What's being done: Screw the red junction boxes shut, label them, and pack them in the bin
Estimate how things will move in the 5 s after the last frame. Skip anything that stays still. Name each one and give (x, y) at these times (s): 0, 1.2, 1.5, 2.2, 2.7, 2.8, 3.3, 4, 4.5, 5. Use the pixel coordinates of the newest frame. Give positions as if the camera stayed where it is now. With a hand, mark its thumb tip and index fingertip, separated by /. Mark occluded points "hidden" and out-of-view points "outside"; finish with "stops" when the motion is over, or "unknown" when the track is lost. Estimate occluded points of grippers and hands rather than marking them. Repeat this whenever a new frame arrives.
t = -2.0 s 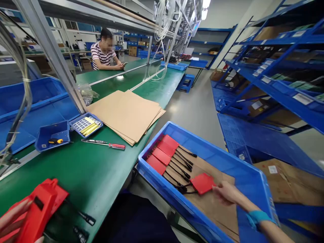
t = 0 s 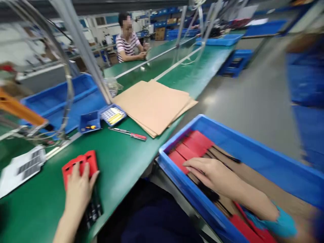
red junction box: (91, 165) (273, 184) (279, 203) (288, 178) (288, 178) (288, 178) (288, 178) (288, 178) (288, 178) hidden
red junction box: (79, 169) (121, 160) (183, 172) (297, 163) (274, 177) (278, 176) (268, 157) (268, 157) (268, 157) hidden
large blue plastic bin: (238, 186) (238, 186) (238, 186) (238, 186) (246, 187) (246, 187) (252, 174) (251, 164) hidden hidden
brown cardboard sheet: (153, 104) (153, 104) (153, 104) (153, 104) (153, 104) (153, 104) (153, 104) (153, 104) (156, 104) (158, 96)
left hand: (94, 171)/(89, 163) (115, 169)/(112, 158) (165, 174)/(167, 170) (210, 194)/(213, 166) (201, 205)/(185, 184) (201, 208)/(184, 183) (215, 204)/(196, 182) (218, 198)/(199, 179) (174, 169)/(177, 161) (148, 123)/(146, 121)
right hand: (189, 166)/(183, 168) (256, 173)/(248, 177) (263, 194)/(267, 195) (265, 168)/(260, 167) (261, 186)/(267, 184) (255, 182)/(257, 177) (236, 185)/(247, 169) (239, 184)/(232, 172) (154, 131)/(154, 124) (169, 107)/(167, 112)

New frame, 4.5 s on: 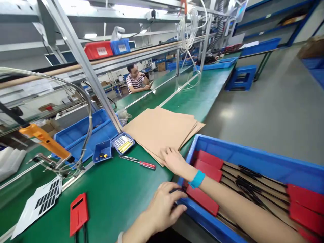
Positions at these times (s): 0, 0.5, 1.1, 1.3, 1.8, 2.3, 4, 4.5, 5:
red junction box: (79, 213) (79, 213) (79, 213) (79, 213) (79, 213) (79, 213) (79, 213) (79, 213) (85, 208)
brown cardboard sheet: (161, 132) (161, 124) (171, 141) (170, 131) (169, 134) (160, 142) (268, 220) (259, 217) (256, 203)
left hand: (187, 209)/(190, 198) (154, 154)/(153, 150) (157, 152)/(157, 146) (168, 154)/(167, 148) (169, 150)/(163, 139) (157, 145)/(159, 141) unknown
right hand: (162, 160)/(161, 152) (173, 136)/(172, 140) (157, 144)/(157, 143) (153, 150)/(156, 145) (167, 145)/(165, 151) (163, 151)/(159, 146) outside/(296, 206) (292, 207)/(296, 198) unknown

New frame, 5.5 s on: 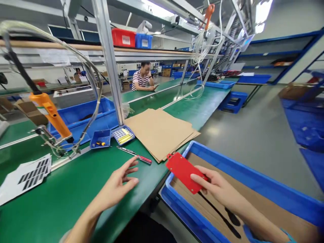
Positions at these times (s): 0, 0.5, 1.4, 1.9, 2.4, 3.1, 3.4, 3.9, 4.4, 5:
red junction box: (185, 172) (188, 196) hidden hidden hidden hidden hidden hidden hidden hidden
red junction box: hidden hidden hidden outside outside (82, 171) stops
orange electric screwdriver: (52, 116) (52, 116) (52, 116) (52, 116) (52, 116) (58, 119) (59, 123) (55, 127) (61, 116) (65, 125)
left hand: (138, 179)/(137, 157) (117, 187)/(119, 175) outside outside outside (82, 182)/(81, 173) stops
right hand: (190, 175)/(186, 176) (191, 184)/(189, 185) unknown

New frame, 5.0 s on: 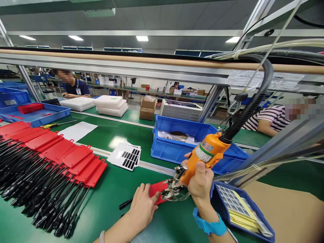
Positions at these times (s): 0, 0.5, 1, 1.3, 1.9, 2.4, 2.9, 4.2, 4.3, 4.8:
red junction box: (159, 192) (161, 194) (161, 193) (160, 193) (159, 190) (154, 189) (155, 188) (152, 171) stops
red junction box: (75, 155) (75, 155) (75, 155) (75, 155) (75, 155) (75, 155) (75, 155) (87, 155) (117, 167) (159, 199)
orange electric screwdriver: (204, 156) (229, 141) (173, 139) (164, 141) (235, 132) (193, 158) (188, 168) hidden hidden (206, 157)
left hand: (156, 206)/(158, 194) (154, 201)/(159, 192) (155, 200)/(161, 191) (156, 200)/(160, 191) (155, 205)/(154, 186) (155, 206)/(154, 190) (155, 202)/(152, 194) (90, 165)/(89, 155) (114, 176)/(115, 164) (153, 208)/(157, 194)
right hand: (199, 160)/(188, 157) (214, 151)/(196, 143) (171, 142)/(163, 141) (161, 143)/(156, 145) (233, 137)/(202, 132) (185, 161)/(175, 155) (176, 175)/(170, 168) unknown

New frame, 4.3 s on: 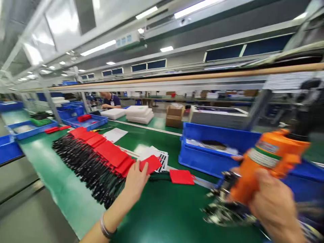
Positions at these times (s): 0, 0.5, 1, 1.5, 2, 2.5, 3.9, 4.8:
red junction box: (149, 165) (192, 205) (192, 204) (192, 202) (191, 202) (188, 197) stops
orange electric screwdriver: hidden (245, 164) (245, 171) (294, 144) (253, 160) (246, 163) (235, 142) (215, 149)
left hand: (146, 174)/(146, 164) (185, 217)/(189, 203) (185, 218)/(187, 208) (182, 212)/(190, 204) (184, 215)/(190, 203) (182, 210)/(188, 200) (179, 207)/(188, 198) (182, 208)/(188, 197)

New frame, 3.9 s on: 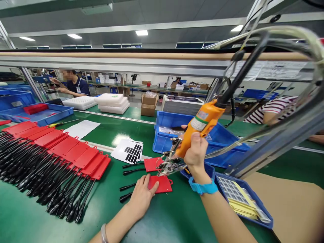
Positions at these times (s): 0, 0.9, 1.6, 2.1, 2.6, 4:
red junction box: (160, 184) (160, 183) (160, 182) (160, 182) (159, 182) (156, 178)
orange electric screwdriver: (198, 128) (182, 137) (168, 134) (167, 132) (164, 136) (193, 158)
right hand: (195, 131)/(183, 127) (181, 138)/(174, 136) (164, 136)/(159, 135) (162, 136)/(157, 136) (160, 139)/(156, 139) (187, 164)/(175, 156)

